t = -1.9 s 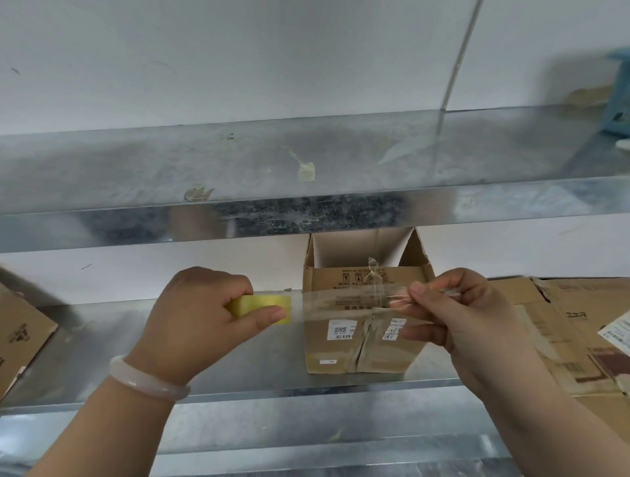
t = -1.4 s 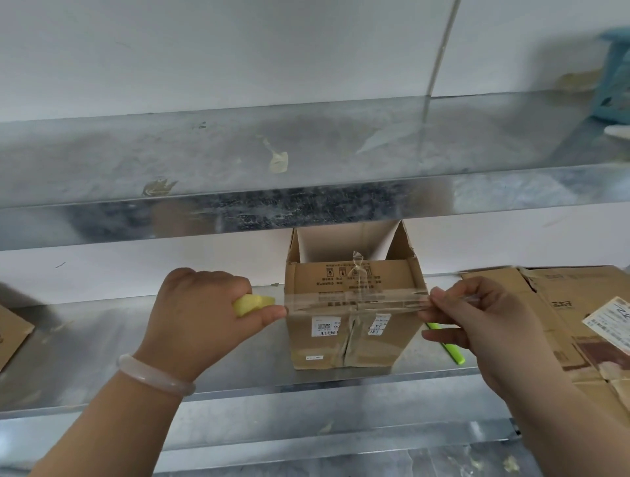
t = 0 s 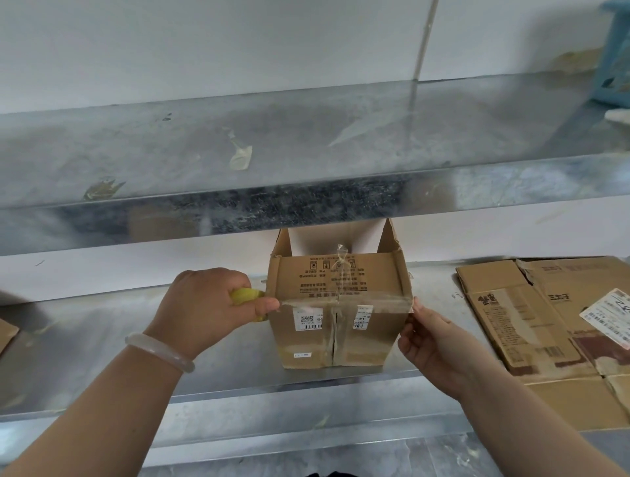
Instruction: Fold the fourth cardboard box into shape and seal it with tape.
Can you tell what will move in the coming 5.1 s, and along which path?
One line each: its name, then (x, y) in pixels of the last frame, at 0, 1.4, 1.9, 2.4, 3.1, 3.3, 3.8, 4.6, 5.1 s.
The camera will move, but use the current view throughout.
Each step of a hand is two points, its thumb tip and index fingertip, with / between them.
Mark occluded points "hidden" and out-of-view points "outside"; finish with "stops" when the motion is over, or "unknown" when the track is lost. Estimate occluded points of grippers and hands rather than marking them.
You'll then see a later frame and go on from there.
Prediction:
yellow roll of clear tape: (246, 302) (231, 307) (233, 304) (213, 313) (245, 325) (243, 326) (228, 333) (215, 309) (213, 342)
green utility knife: (435, 335) (435, 335) (435, 335) (435, 335) (435, 335) (434, 342) (300, 360) (256, 369) (458, 330)
left hand: (274, 301)/(238, 308) (251, 306)/(257, 289) (262, 319)/(264, 289) (243, 319)/(245, 288) (257, 317)/(263, 312) (254, 312)/(263, 311) (243, 322)/(239, 321) (222, 309)/(220, 307) (231, 361)/(232, 363)
right hand: (408, 301)/(400, 307) (314, 301)/(314, 295) (315, 300)/(315, 294) (317, 299)/(317, 293) (433, 331)/(441, 317) (437, 350)/(437, 341) (310, 408)/(307, 344) (301, 424)/(263, 369) (457, 343)/(457, 320)

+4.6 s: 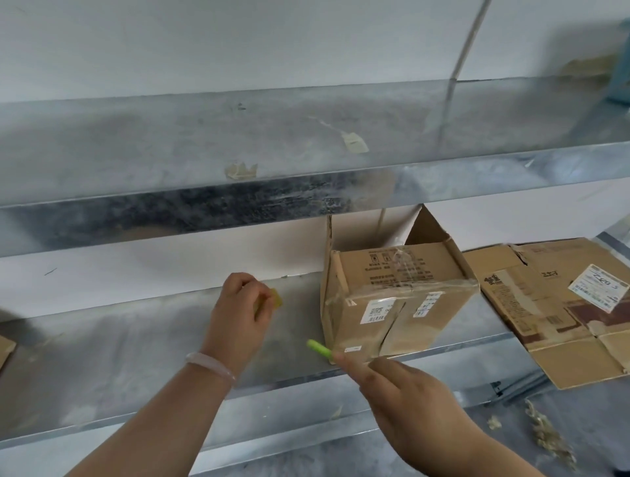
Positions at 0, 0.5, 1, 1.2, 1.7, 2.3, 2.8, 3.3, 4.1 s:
brown cardboard box with white labels: (392, 285) (392, 285) (392, 285) (392, 285) (399, 283) (404, 281) (415, 297) (425, 279) (392, 282)
yellow roll of clear tape: (266, 300) (251, 337) (258, 340) (268, 340) (268, 340) (268, 340) (268, 340) (268, 340) (255, 342)
green utility knife: (325, 352) (485, 306) (460, 312) (470, 311) stops
left hand: (268, 301)/(267, 298) (269, 354)/(271, 356) (277, 353)/(270, 323) (342, 284)/(322, 262) (346, 283)/(358, 263) (349, 282)/(331, 257) (387, 296)/(375, 268) (352, 338)/(355, 347) (254, 379)/(257, 362)
right hand: (371, 400)/(337, 349) (484, 317)/(481, 297) (463, 297)/(455, 275) (479, 268)/(468, 247) (449, 271)/(434, 259) (476, 266)/(453, 250) (488, 311)/(471, 310) (468, 301)/(477, 249) (358, 322)/(348, 278)

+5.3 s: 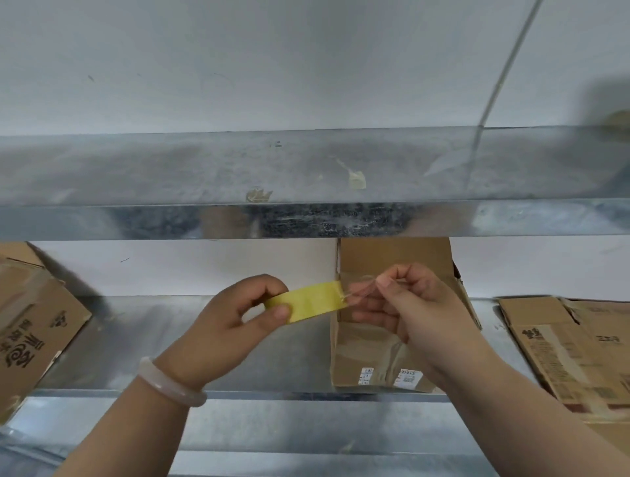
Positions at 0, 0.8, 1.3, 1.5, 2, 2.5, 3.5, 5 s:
yellow roll of clear tape: (305, 302) (298, 313) (317, 313) (316, 315) (321, 313) (319, 313) (296, 316) (302, 347)
green utility knife: (486, 359) (486, 359) (486, 359) (486, 359) (486, 359) (486, 359) (486, 359) (485, 372)
left hand: (292, 304)/(289, 311) (306, 307)/(274, 323) (329, 311)/(297, 321) (332, 313)/(297, 322) (335, 316)/(302, 326) (331, 315)/(301, 326) (315, 324)/(315, 306) (314, 332)/(325, 328)
right hand: (376, 277)/(376, 283) (498, 292)/(498, 297) (507, 318)/(502, 324) (494, 323)/(493, 328) (479, 333)/(469, 334) (445, 324)/(444, 313) (369, 323)/(361, 307) (498, 392)/(493, 373)

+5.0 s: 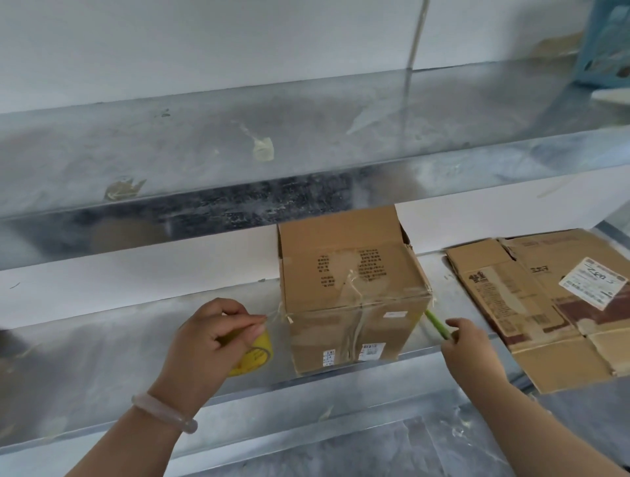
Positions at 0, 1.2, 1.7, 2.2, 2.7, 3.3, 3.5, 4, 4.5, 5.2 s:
brown cardboard box with white labels: (352, 291) (352, 291) (352, 291) (352, 291) (352, 291) (359, 287) (357, 289) (359, 289) (360, 290) (431, 327)
yellow roll of clear tape: (246, 351) (243, 350) (248, 346) (249, 338) (250, 332) (263, 331) stops
green utility knife: (439, 327) (285, 327) (285, 333) (433, 339) hidden hidden hidden hidden (440, 311) (440, 311)
left hand: (259, 330)/(271, 323) (256, 325)/(256, 329) (261, 329)/(261, 333) (228, 314)/(230, 314) (267, 355)/(274, 350) (319, 284)/(298, 264) (293, 295)/(294, 273) (358, 307)/(359, 299) (343, 307)/(319, 264) (345, 319)/(334, 282)
right hand: (453, 340)/(447, 322) (305, 364)/(289, 309) (299, 364)/(275, 318) (430, 377)/(427, 335) (441, 327)/(426, 303) (397, 280)/(404, 251) (409, 279)/(399, 255) (381, 303)/(373, 290) (413, 309)/(414, 269) (480, 324)/(500, 282)

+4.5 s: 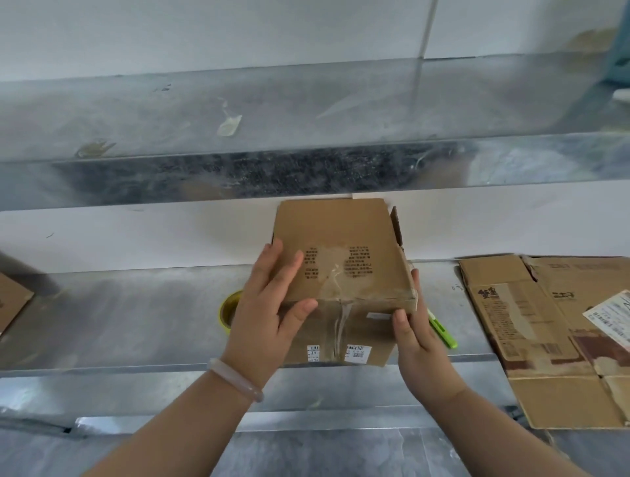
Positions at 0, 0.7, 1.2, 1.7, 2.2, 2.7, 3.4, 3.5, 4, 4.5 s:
brown cardboard box with white labels: (340, 283) (397, 331) (363, 347) (348, 326) (339, 326) (337, 327) (332, 331) (332, 331) (335, 330) (332, 335)
left hand: (315, 296)/(301, 252) (303, 306)/(304, 270) (289, 327)/(296, 303) (283, 311)/(295, 299) (271, 316)/(284, 304) (278, 315)/(270, 277) (284, 297)/(280, 276) (287, 297)/(278, 271) (300, 291)/(293, 269) (292, 323)/(278, 288)
right hand: (392, 312)/(405, 272) (455, 338)/(489, 297) (409, 315)/(414, 301) (391, 294)/(417, 254) (384, 293)/(410, 246) (383, 298)/(412, 254) (370, 308)/(388, 272) (369, 303)/(386, 269) (370, 292)/(380, 270) (374, 326)/(384, 289)

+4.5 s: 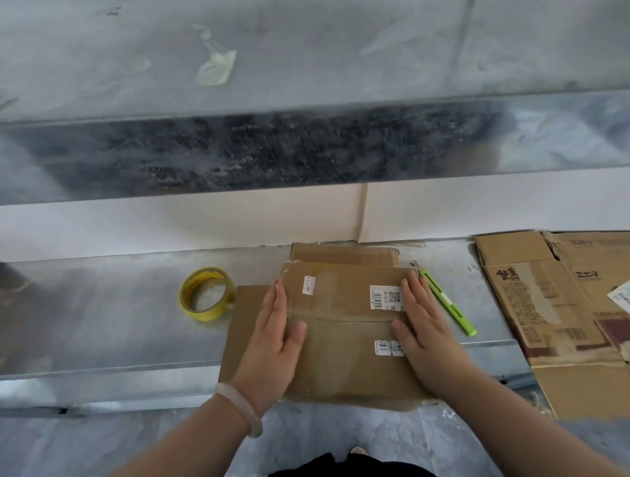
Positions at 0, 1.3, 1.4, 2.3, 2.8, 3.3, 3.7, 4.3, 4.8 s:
brown cardboard box with white labels: (345, 329) (343, 310) (343, 310) (349, 312) (357, 323) (361, 324) (360, 326) (390, 329) (347, 305)
left hand: (299, 318)/(280, 278) (293, 319)/(277, 292) (292, 315)/(262, 282) (311, 300)/(273, 264) (308, 324)/(302, 295) (303, 331)/(296, 298) (299, 346)/(280, 304) (280, 343)/(271, 276) (254, 339)/(267, 308)
right hand: (390, 318)/(401, 276) (408, 332)/(417, 296) (403, 325)/(416, 286) (379, 289)/(421, 252) (412, 300)/(407, 284) (387, 234)/(375, 211) (413, 242)/(421, 232) (558, 281)/(496, 251) (435, 371)/(423, 323)

